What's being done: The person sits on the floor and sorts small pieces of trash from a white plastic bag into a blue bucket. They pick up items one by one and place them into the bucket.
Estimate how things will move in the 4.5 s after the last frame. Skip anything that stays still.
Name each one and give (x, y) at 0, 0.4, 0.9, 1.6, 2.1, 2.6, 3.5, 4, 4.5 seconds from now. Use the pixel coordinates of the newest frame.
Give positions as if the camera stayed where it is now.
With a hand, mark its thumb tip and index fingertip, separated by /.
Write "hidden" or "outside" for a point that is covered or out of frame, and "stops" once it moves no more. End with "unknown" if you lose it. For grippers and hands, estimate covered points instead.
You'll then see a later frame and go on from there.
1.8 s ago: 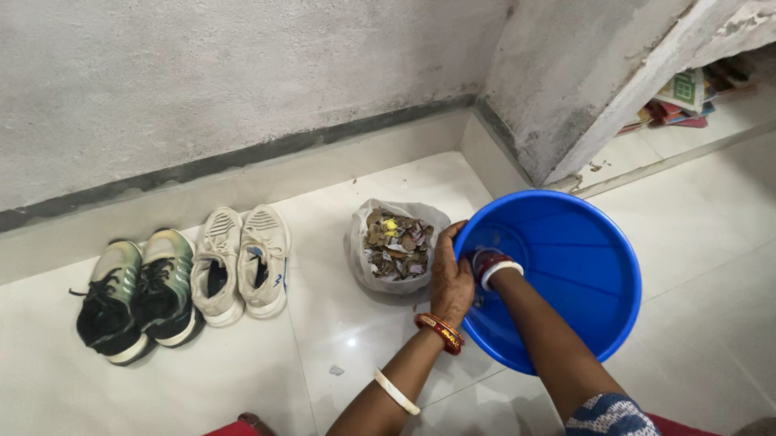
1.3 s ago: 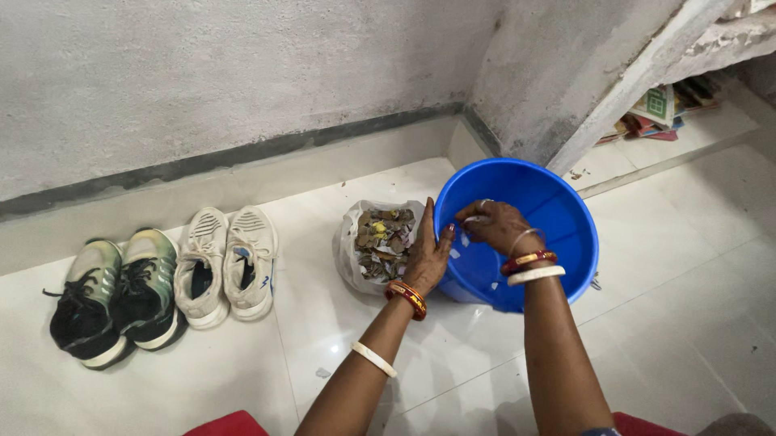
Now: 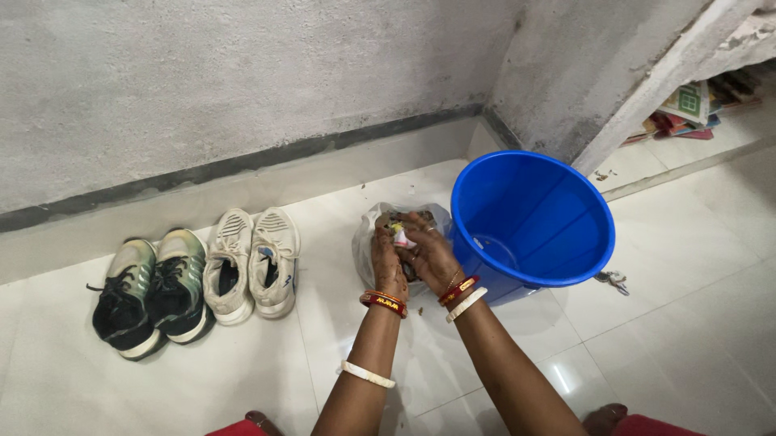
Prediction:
blue plastic bucket: (529, 224) (529, 224) (529, 224) (565, 301) (566, 310) (565, 304) (538, 238) stops
handful of paper and leaf scraps: hidden hidden hidden hidden hidden hidden (512, 223) (510, 211) (444, 227)
left hand: (381, 226)/(388, 215) (390, 226)/(390, 219) (448, 227)/(440, 212) (495, 261)/(502, 231) (501, 271)/(509, 237) (492, 263)/(498, 234) (487, 235)/(460, 212) (488, 223)/(457, 200) (427, 210)/(446, 196)
right hand: (410, 233)/(407, 215) (416, 222)/(414, 199) (479, 235)/(475, 230) (480, 294)/(479, 285) (481, 299)/(482, 277) (492, 298)/(486, 265) (524, 221)/(517, 211) (523, 208)/(518, 196) (452, 222)/(444, 211)

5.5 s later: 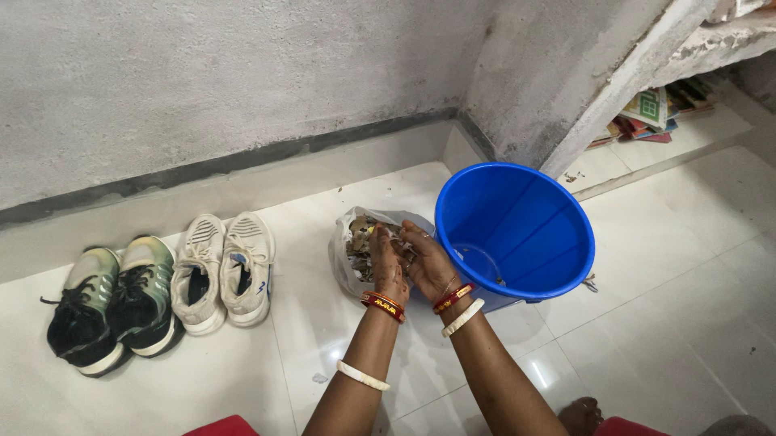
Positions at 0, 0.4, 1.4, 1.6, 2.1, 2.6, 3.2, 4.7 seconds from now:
blue plastic bucket: (512, 236) (512, 236) (512, 236) (512, 236) (508, 240) (519, 285) (544, 322) (540, 320)
left hand: (381, 230)/(384, 225) (381, 231)/(378, 221) (407, 223)/(413, 211) (412, 223)/(418, 212) (435, 232)/(426, 216) (451, 250)/(447, 218) (490, 288)/(496, 252) (477, 282)/(487, 250)
right hand: (408, 234)/(402, 223) (401, 238)/(395, 222) (478, 207)/(471, 197) (476, 224)/(469, 217) (450, 261)/(449, 254) (453, 303)/(449, 289) (481, 314)/(481, 298) (468, 284)/(473, 269)

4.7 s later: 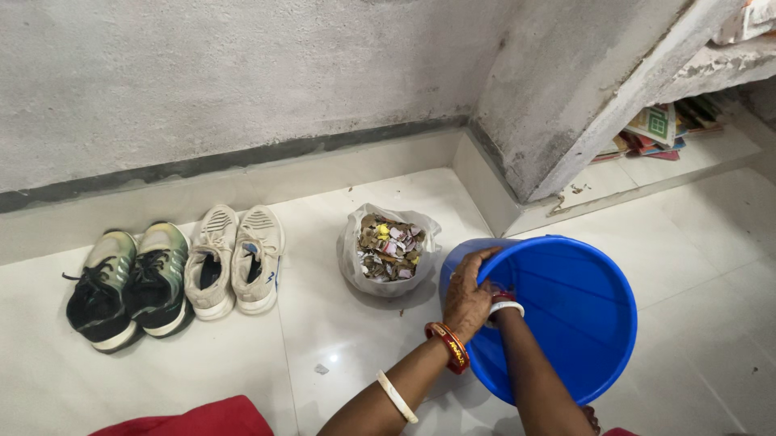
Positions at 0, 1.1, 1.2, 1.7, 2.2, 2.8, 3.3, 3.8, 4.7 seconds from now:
blue plastic bucket: (544, 317) (522, 249) (521, 247) (520, 244) (513, 244) (513, 244) (513, 244) (513, 244) (540, 287)
handful of paper and leaf scraps: hidden (491, 228) (490, 225) (480, 214) (409, 220) (389, 244) hidden hidden hidden
left hand: (485, 280)/(495, 248) (461, 224)/(452, 205) (459, 221)/(448, 203) (445, 228)/(443, 218) (384, 218)/(406, 212) (376, 233)/(383, 228) (351, 226)/(373, 222) (436, 238)/(431, 222) (474, 268)/(475, 232)
right hand: (474, 287)/(479, 272) (491, 228)/(490, 227) (491, 225)/(489, 223) (484, 215)/(478, 211) (417, 219)/(409, 212) (400, 229)/(392, 224) (402, 227)/(396, 213) (467, 210)/(462, 198) (468, 274)/(465, 266)

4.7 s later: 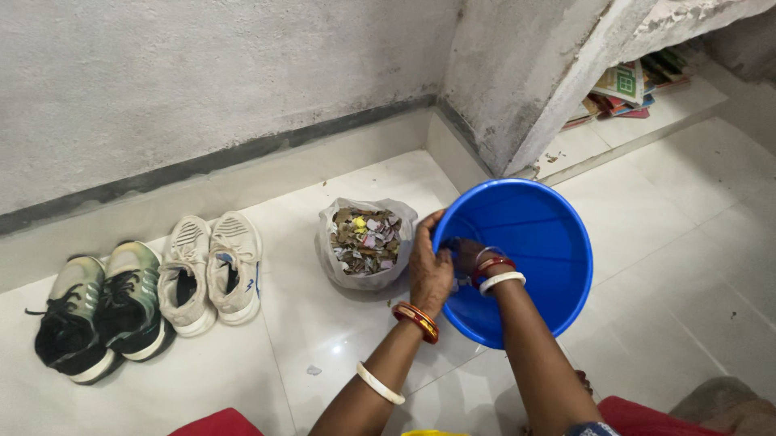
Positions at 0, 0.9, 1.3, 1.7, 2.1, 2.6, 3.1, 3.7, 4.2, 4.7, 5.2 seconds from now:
blue plastic bucket: (510, 264) (516, 276) (506, 251) (497, 222) (483, 211) stops
handful of paper and leaf scraps: hidden hidden (458, 231) (457, 214) (458, 198) (422, 200) (356, 229) (355, 238) stops
left hand: (443, 253)/(439, 214) (454, 253)/(456, 221) (445, 233)/(429, 212) (436, 211)/(421, 193) (427, 206)/(397, 185) (384, 203)/(389, 187) (332, 217)/(346, 202) (330, 228)/(343, 216) stops
right hand: (445, 256)/(441, 247) (452, 269)/(451, 261) (456, 224)/(453, 218) (460, 202)/(457, 194) (468, 189)/(463, 179) (432, 194)/(424, 182) (371, 223)/(359, 211) stops

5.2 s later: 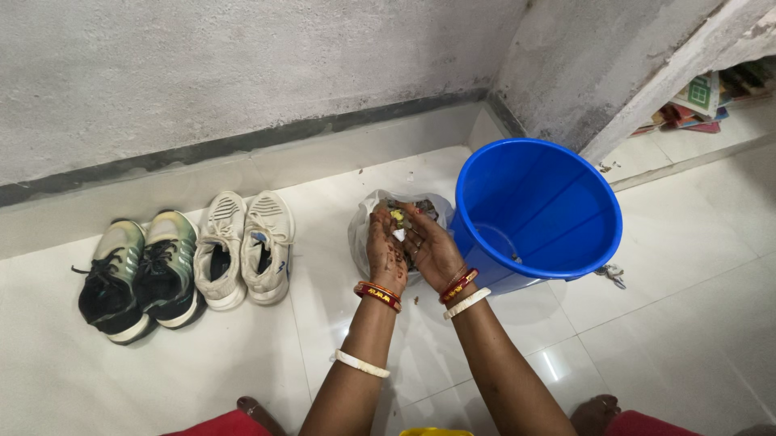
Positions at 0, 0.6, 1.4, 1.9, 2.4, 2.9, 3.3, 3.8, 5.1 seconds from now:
blue plastic bucket: (535, 214) (535, 214) (535, 214) (535, 214) (538, 214) (539, 250) (557, 274) (569, 299) (567, 291)
left hand: (372, 219)/(385, 210) (380, 212)/(387, 198) (407, 200)/(410, 188) (441, 202)/(439, 187) (463, 205)/(456, 187) (470, 223)/(462, 195) (485, 236)/(485, 205) (506, 259)/(515, 228) (495, 253)/(501, 221)
right hand: (420, 216)/(405, 207) (419, 215)/(410, 205) (431, 209)/(425, 193) (506, 183)/(499, 174) (482, 227)/(476, 232) (467, 279)/(466, 273) (479, 273)/(484, 263) (483, 300)/(488, 293) (486, 284)/(489, 277)

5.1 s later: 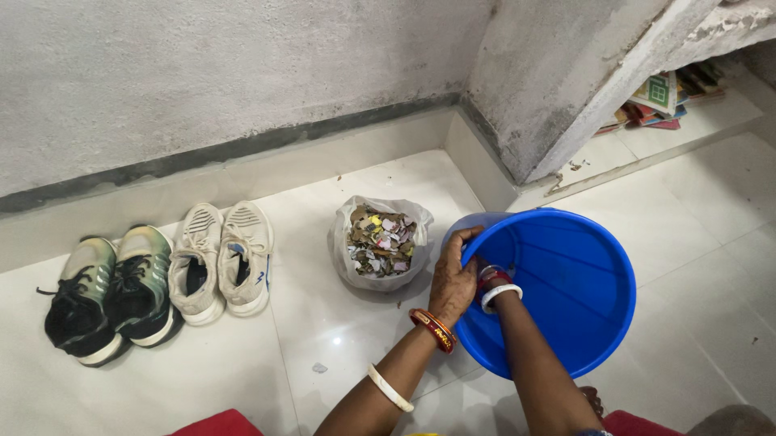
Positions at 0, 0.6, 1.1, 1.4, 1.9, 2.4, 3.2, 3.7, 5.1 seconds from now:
blue plastic bucket: (543, 293) (536, 275) (540, 278) (535, 257) (512, 221) stops
handful of paper and leaf scraps: hidden (477, 232) (431, 240) (421, 232) (419, 227) (400, 219) hidden hidden hidden
left hand: (473, 258)/(476, 227) (468, 247)/(461, 223) (467, 249)/(473, 239) (472, 255)/(470, 237) (456, 237)/(458, 229) (383, 204)/(399, 197) (352, 215)/(367, 205) (358, 211)/(368, 193) (386, 196)/(392, 241)
right hand: (470, 287)/(472, 280) (487, 231)/(485, 228) (450, 241)/(444, 235) (437, 232)/(432, 228) (435, 227)/(431, 221) (416, 224)/(413, 217) (394, 223)/(388, 211) (398, 214)/(389, 202) (426, 195)/(407, 249)

